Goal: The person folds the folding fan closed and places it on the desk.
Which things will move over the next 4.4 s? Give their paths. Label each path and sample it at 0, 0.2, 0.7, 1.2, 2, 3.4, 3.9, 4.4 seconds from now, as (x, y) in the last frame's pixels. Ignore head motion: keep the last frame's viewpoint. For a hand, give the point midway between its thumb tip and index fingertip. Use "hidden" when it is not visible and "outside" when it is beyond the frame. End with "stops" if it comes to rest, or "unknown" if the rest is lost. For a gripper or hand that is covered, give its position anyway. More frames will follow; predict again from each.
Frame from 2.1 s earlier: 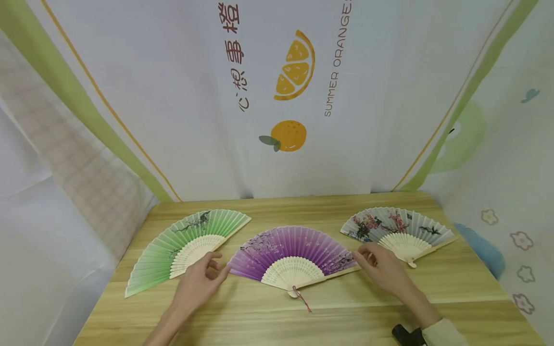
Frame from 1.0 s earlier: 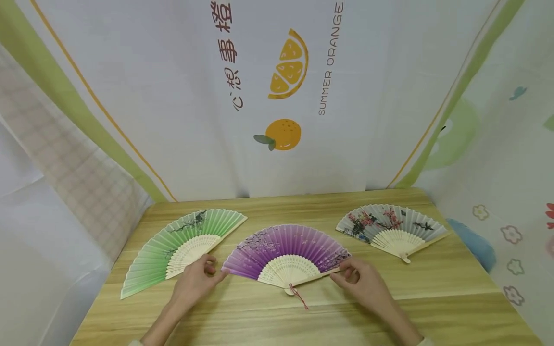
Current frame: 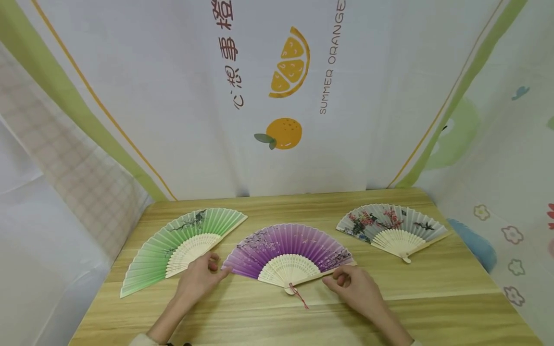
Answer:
right hand: (324, 281) (322, 282) (320, 282) (319, 282) (317, 279) (343, 260) stops

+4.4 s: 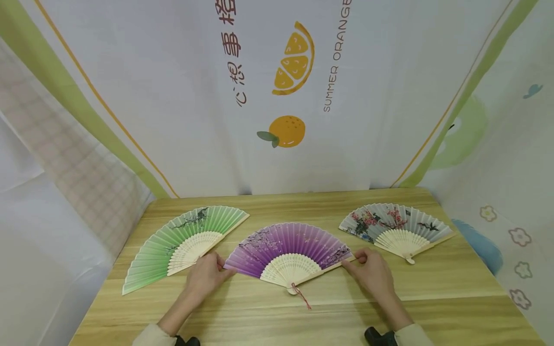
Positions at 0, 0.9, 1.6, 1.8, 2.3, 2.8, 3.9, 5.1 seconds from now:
purple folding fan: (290, 253) (292, 255) (291, 256) (292, 257) (290, 257) (288, 257) (288, 257) (288, 240)

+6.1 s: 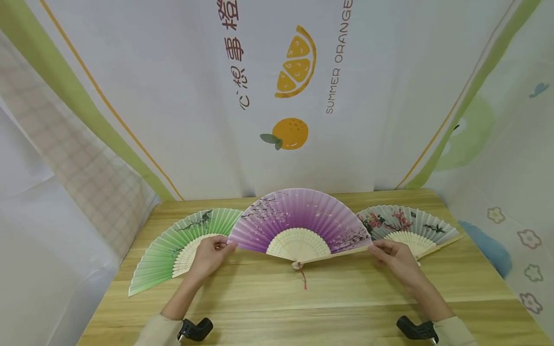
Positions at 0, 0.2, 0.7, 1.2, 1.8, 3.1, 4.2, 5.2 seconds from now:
purple folding fan: (298, 228) (300, 229) (300, 227) (302, 227) (302, 223) (302, 217) stops
left hand: (230, 247) (233, 245) (233, 242) (238, 235) (241, 228) (250, 211) (257, 206) (262, 204)
right hand: (366, 247) (368, 249) (367, 246) (367, 240) (363, 228) (353, 209) (343, 203) (332, 200)

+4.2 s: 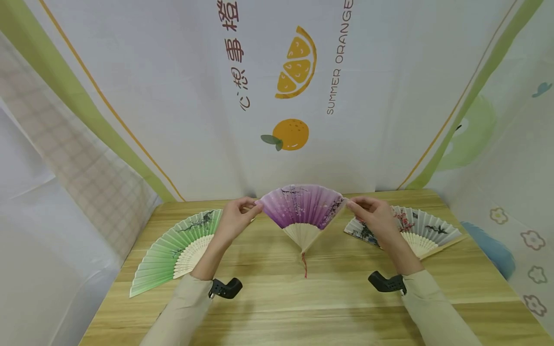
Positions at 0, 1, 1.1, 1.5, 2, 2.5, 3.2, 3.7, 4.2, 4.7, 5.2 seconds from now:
left hand: (258, 207) (262, 205) (263, 205) (266, 204) (271, 204) (276, 204) (281, 202) stops
right hand: (344, 204) (333, 201) (332, 202) (328, 202) (324, 202) (319, 202) (312, 201) (308, 201) (305, 201) (308, 201) (311, 200)

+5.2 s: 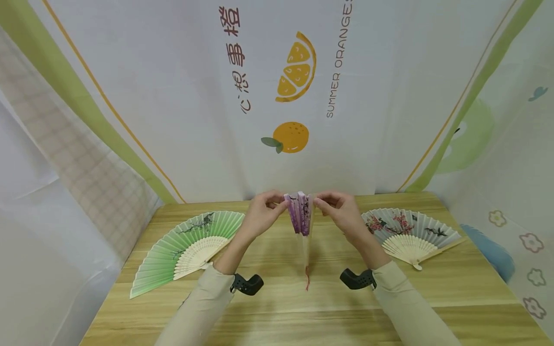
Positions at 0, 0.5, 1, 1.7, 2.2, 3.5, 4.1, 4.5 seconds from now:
purple folding fan: (303, 228) (301, 221) (300, 219) (303, 212) (301, 213) (305, 214) (308, 222) (305, 222)
left hand: (285, 203) (278, 197) (278, 196) (294, 222) (296, 228) (299, 227) (299, 232) (300, 233)
right hand: (311, 202) (306, 223) (304, 231) (306, 223) (306, 225) (306, 228) (303, 235) (305, 235)

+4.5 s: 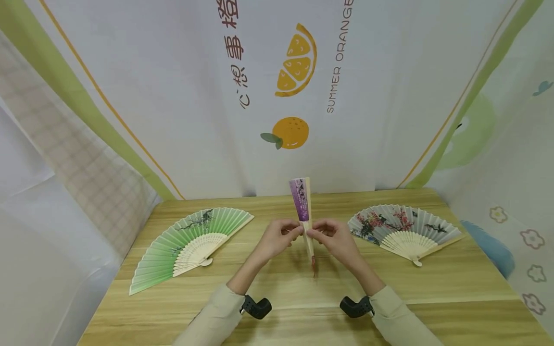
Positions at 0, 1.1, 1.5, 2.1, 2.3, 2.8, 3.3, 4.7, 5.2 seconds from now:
purple folding fan: (305, 219) (303, 222) (300, 230) (297, 241) (296, 243) (296, 244) (295, 249) stops
left hand: (300, 230) (298, 233) (295, 240) (291, 251) (291, 254) (290, 255) (288, 257) (318, 249) (334, 243)
right hand: (305, 232) (307, 233) (302, 239) (298, 250) (297, 251) (295, 255) (295, 257) (347, 244) (383, 241)

